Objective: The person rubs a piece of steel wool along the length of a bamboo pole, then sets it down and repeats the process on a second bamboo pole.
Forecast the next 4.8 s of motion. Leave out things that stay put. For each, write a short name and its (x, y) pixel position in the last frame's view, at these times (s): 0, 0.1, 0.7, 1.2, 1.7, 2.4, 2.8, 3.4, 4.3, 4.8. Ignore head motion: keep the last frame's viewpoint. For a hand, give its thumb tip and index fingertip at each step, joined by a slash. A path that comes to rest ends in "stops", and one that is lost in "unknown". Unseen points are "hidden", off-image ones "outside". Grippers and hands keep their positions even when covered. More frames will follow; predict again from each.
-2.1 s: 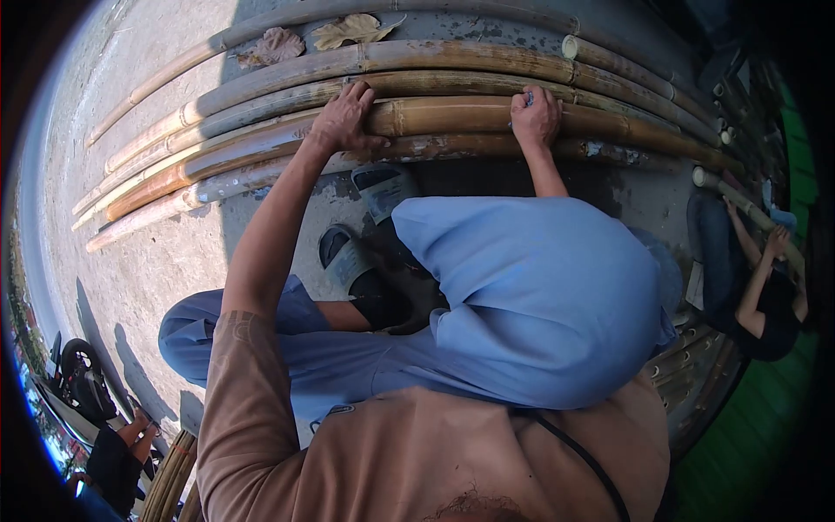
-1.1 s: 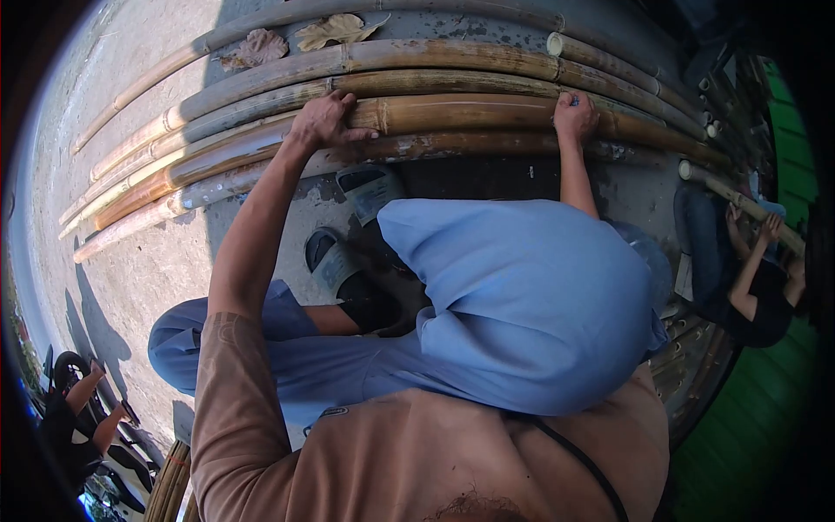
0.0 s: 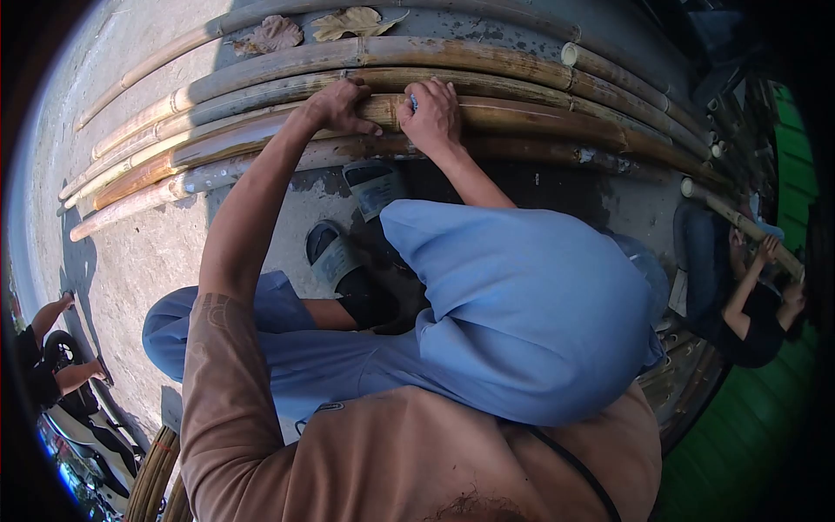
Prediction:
steel wool scrubber: (415, 103) (382, 113) (517, 99) (542, 106) (391, 105) (438, 100) (542, 103) (410, 100) (510, 103) (404, 106)
right hand: (416, 100)/(419, 91) (381, 109)/(383, 98) (510, 95)/(513, 91) (535, 102)/(537, 95) (395, 100)/(396, 88) (438, 90)/(439, 81) (535, 98)/(539, 90) (409, 93)/(411, 82) (506, 96)/(508, 90) (413, 101)/(414, 93)

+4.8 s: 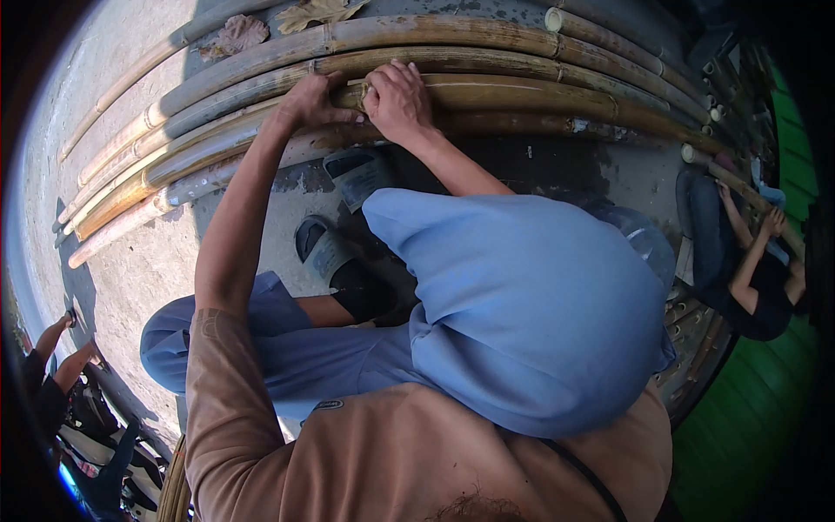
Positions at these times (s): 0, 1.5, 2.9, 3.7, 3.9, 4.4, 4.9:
steel wool scrubber: (377, 90) (415, 84) (588, 91) (548, 92) (658, 211) (643, 240) (632, 259)
left hand: (357, 120)/(345, 80) (350, 123)/(344, 77) (445, 111)/(440, 64) (345, 123)/(338, 78) (327, 110)/(323, 86) (234, 54)/(280, 29) (363, 11)/(429, 17)
right hand: (386, 84)/(386, 75) (416, 78)/(417, 70) (587, 84)/(589, 80) (551, 89)/(556, 81) (660, 182)/(658, 176) (572, 248)/(573, 246) (630, 262)/(626, 262)

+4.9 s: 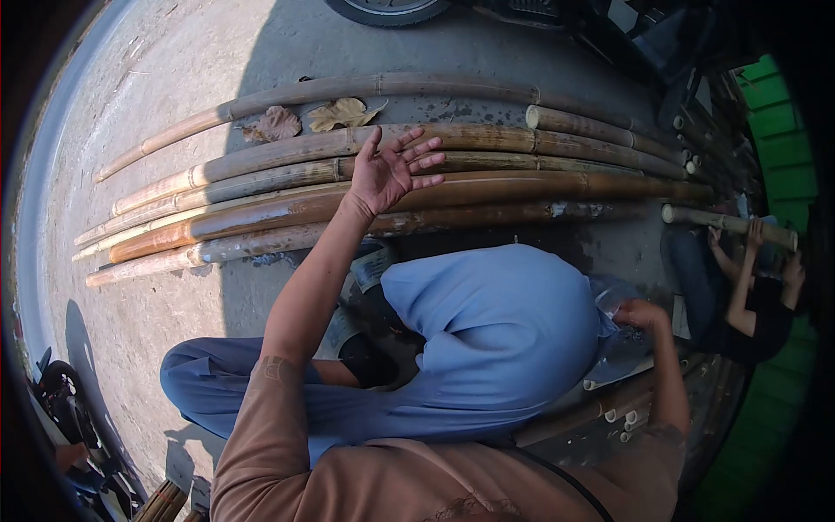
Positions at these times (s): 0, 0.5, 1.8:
steel wool scrubber: (611, 317) (584, 176) (474, 181)
long golden-brown bamboo pole: (398, 194) (398, 194) (360, 196)
left hand: (378, 126)/(425, 131) (511, 132)/(530, 145) (342, 217)/(329, 183)
right hand: (609, 320)/(606, 322) (578, 153)/(571, 153) (470, 176)/(473, 171)

